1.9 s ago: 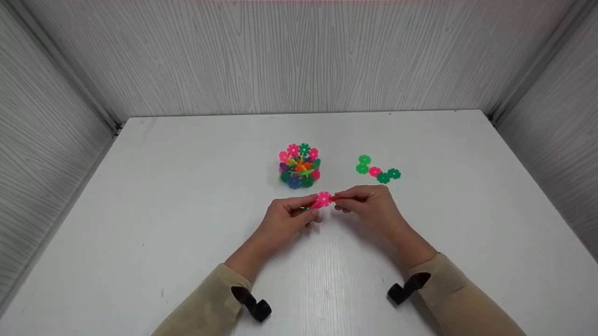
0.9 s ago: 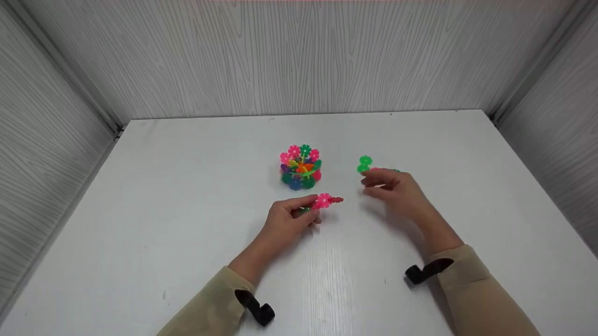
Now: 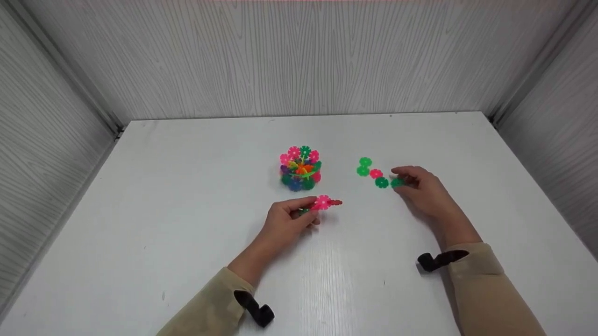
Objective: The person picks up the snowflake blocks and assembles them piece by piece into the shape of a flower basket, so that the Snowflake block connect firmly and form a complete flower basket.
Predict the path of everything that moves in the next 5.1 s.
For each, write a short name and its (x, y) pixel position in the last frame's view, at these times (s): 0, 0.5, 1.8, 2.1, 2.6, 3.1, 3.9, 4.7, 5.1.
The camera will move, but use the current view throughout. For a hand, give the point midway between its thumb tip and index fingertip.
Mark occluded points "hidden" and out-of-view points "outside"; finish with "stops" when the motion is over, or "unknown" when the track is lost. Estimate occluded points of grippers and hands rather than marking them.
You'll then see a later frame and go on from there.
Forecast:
chain of snowflake blocks: (322, 203) (319, 200) (317, 198) (320, 200) (319, 215) (315, 213) (314, 212) (312, 213) (311, 216)
dark green snowflake block: (396, 183) (376, 183) (341, 198) (341, 199) (339, 205) (334, 202) (332, 202) (327, 198) (325, 200)
dark green snowflake block: (381, 183) (381, 183) (381, 183) (381, 183) (381, 183) (382, 182) (384, 181) (338, 198) (336, 199)
right hand: (390, 175) (368, 178) (337, 192) (337, 192) (334, 198) (371, 173) (372, 180) (332, 195) (328, 196)

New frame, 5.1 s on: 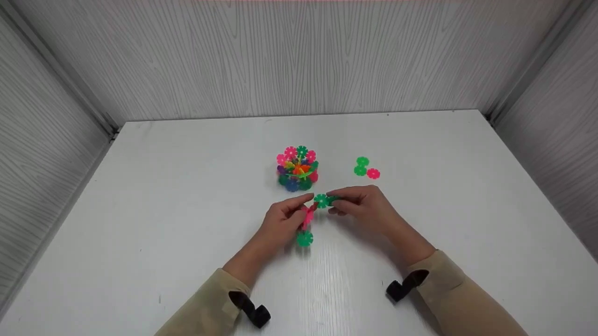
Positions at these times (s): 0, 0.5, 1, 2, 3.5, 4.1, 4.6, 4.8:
chain of snowflake blocks: (308, 217) (308, 216) (309, 219) (306, 231) (302, 233) stops
dark green snowflake block: (321, 201) (320, 199) (320, 201) (317, 211) (313, 213) stops
dark green snowflake block: (333, 200) (331, 198) (330, 200) (325, 206) stops
pink snowflake block: (374, 174) (374, 174) (374, 174) (374, 174) (373, 181) (374, 184) (341, 197) (335, 202)
right hand: (325, 196) (326, 194) (326, 196) (320, 203) (368, 173) (368, 178) (337, 189) (331, 193)

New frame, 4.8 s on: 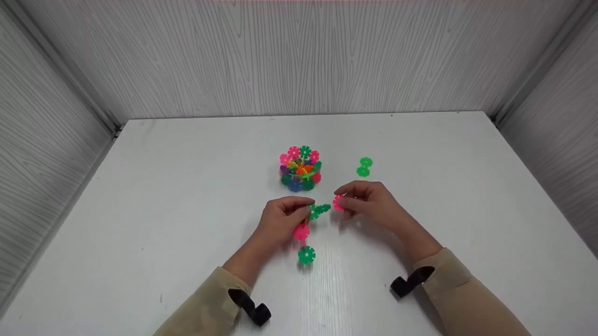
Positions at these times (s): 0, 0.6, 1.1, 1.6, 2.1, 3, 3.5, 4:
pink snowflake block: (338, 203) (334, 206) (332, 208) (331, 208) (332, 209) (332, 209) (330, 204) (326, 197)
light green snowflake block: (363, 172) (363, 172) (363, 172) (363, 172) (363, 172) (362, 184) (348, 196) (339, 198)
right hand: (334, 194) (329, 198) (327, 201) (365, 171) (362, 166) (360, 178) (346, 190) (335, 192)

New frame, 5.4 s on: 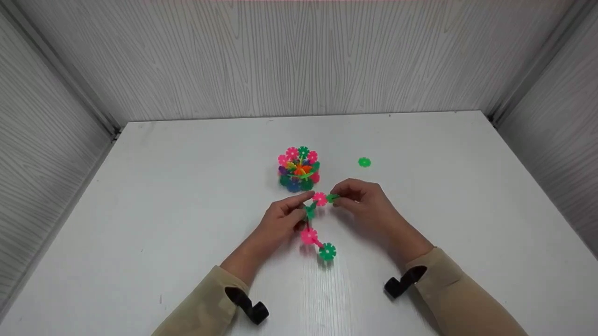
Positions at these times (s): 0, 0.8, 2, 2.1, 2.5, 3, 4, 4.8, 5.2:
dark green snowflake block: (310, 212) (310, 217) (307, 230) stops
dark green snowflake block: (314, 205) (314, 211) (311, 221) stops
pink snowflake block: (320, 200) (319, 205) (317, 212) stops
light green snowflake block: (332, 198) (330, 203) (328, 208) (328, 208) stops
light green snowflake block: (364, 162) (364, 162) (364, 162) (364, 162) (364, 162) (364, 162) (363, 166) (367, 176) (356, 188)
right hand: (328, 193) (326, 200) (323, 204) (323, 204) (323, 205) (355, 174) (359, 160) (360, 173) (347, 188)

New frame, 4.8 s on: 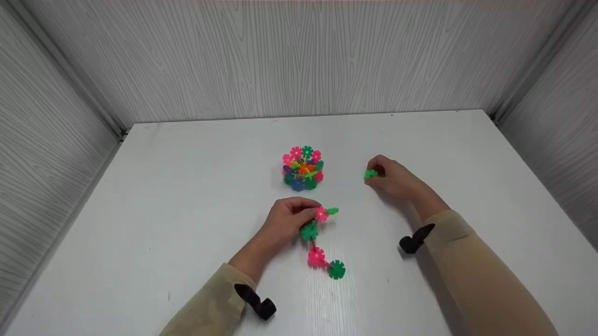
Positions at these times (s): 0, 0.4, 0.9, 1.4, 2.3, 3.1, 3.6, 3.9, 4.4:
chain of snowflake blocks: (313, 245) (313, 244) (312, 241) (312, 242) (308, 243) (307, 191) (316, 173) (316, 173) hidden
dark green snowflake block: (309, 231) (309, 232) (308, 229) (307, 230) (306, 232) (311, 182) (323, 165) (321, 166) hidden
dark green snowflake block: (315, 223) (315, 223) (313, 219) (313, 221) (312, 223) (322, 178) (333, 164) (332, 165) hidden
pink snowflake block: (321, 215) (321, 214) (319, 210) (319, 212) (319, 215) (332, 177) (343, 164) (342, 164) hidden
light green snowflake block: (333, 211) (333, 211) (329, 206) (329, 208) (329, 214) (341, 182) (351, 171) (350, 171) hidden
light green snowflake block: (370, 175) (359, 187) (342, 204) (341, 207) (338, 212) (349, 189) (357, 179) (356, 179) hidden
left hand: (315, 203) (315, 203) (313, 200) (314, 201) (315, 204) (301, 186) (308, 198) (311, 201) unknown
right hand: (363, 172) (351, 186) (337, 199) (335, 202) (333, 207) (344, 182) (352, 173) (350, 173) unknown

